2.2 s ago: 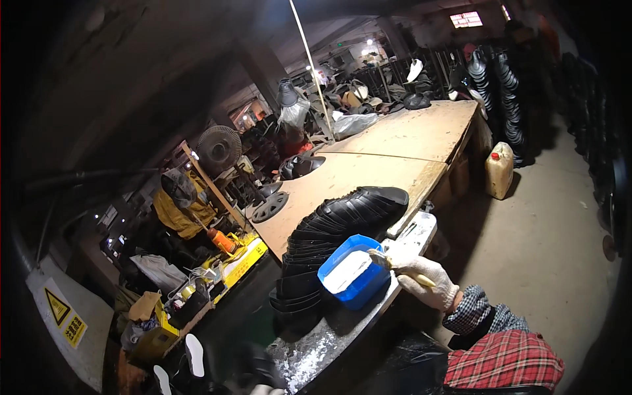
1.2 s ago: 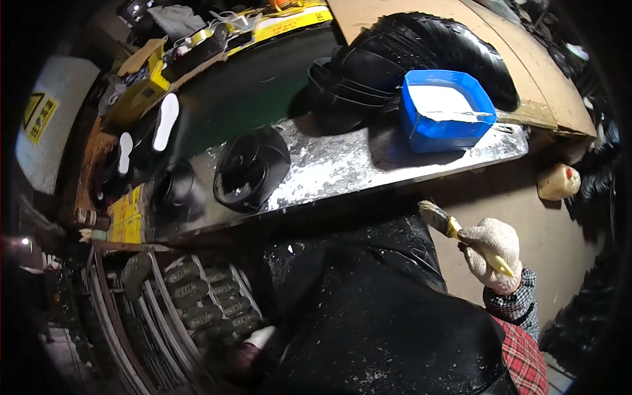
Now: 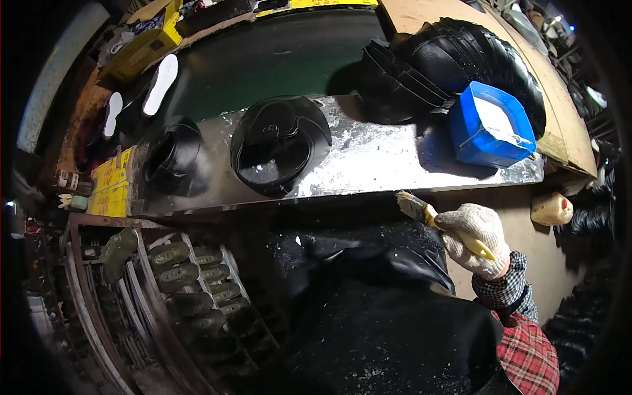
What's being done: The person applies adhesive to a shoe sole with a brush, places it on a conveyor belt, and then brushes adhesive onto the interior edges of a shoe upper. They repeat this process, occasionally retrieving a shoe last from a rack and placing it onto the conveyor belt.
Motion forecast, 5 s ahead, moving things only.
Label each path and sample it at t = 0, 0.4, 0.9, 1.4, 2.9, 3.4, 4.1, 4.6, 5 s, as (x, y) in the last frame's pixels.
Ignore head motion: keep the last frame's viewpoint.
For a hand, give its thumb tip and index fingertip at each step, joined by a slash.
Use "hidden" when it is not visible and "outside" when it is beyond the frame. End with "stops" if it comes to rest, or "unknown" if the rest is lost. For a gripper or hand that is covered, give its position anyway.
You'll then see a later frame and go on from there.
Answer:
wooden-handled glue brush: (433, 216) (428, 211) (430, 216) (453, 212) (413, 139) (364, 300) (400, 210) (409, 198) (393, 205)
black shoe upper: (280, 146) (280, 146) (280, 146) (280, 146) (281, 195) (308, 150) (271, 171) (174, 86) (174, 86)
left hand: (291, 345)/(291, 345) (294, 347)/(293, 346) (292, 345)/(292, 344) (255, 165)/(228, 127) (301, 212)/(304, 219) (288, 177)/(297, 192) (295, 198)/(289, 177) (197, 127)/(194, 118) (115, 223)/(111, 263)
right hand: (444, 239)/(443, 219) (441, 233)/(438, 216) (440, 238)/(440, 219) (463, 230)/(463, 216) (421, 154)/(407, 140) (404, 306)/(383, 285) (427, 231)/(412, 212) (427, 210)/(424, 197) (413, 218)/(414, 201)

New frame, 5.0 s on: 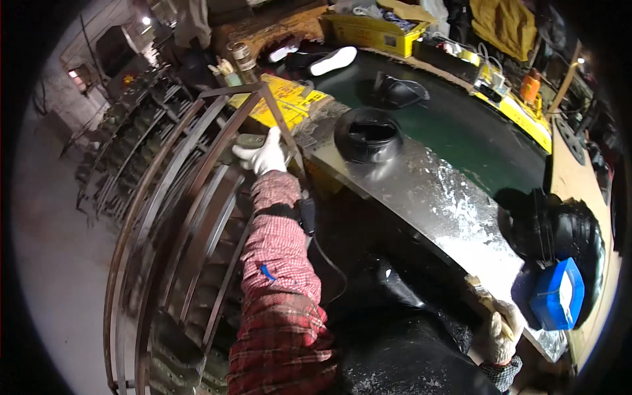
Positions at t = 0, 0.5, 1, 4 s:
wooden-handled glue brush: (487, 298) (491, 308) (570, 308) (472, 279)
green shoe last with white sole: (249, 144) (284, 232) (474, 275) (460, 184)
left hand: (274, 132)/(231, 152) (261, 273)/(287, 234) (430, 276)/(451, 271) (413, 177)/(424, 189)
right hand: (493, 314)/(497, 305) (490, 318)/(497, 308) (577, 300)/(575, 303) (469, 299)/(470, 284)

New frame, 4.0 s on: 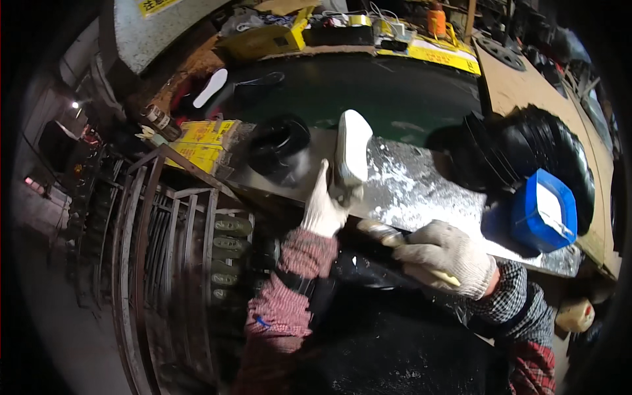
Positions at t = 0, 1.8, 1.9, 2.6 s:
wooden-handled glue brush: (405, 245) (490, 239) (501, 200) (457, 282)
black shoe upper: (279, 146) (372, 212) (379, 218) (382, 187)
green shoe last with white sole: (352, 153) (340, 73) stops
left hand: (321, 164)/(342, 170) (386, 237)/(381, 248) (394, 222)/(390, 235) (383, 205)/(370, 224)
right hand: (413, 266)/(402, 251) (503, 229)/(496, 220) (504, 220)/(498, 209) (485, 281)/(480, 271)

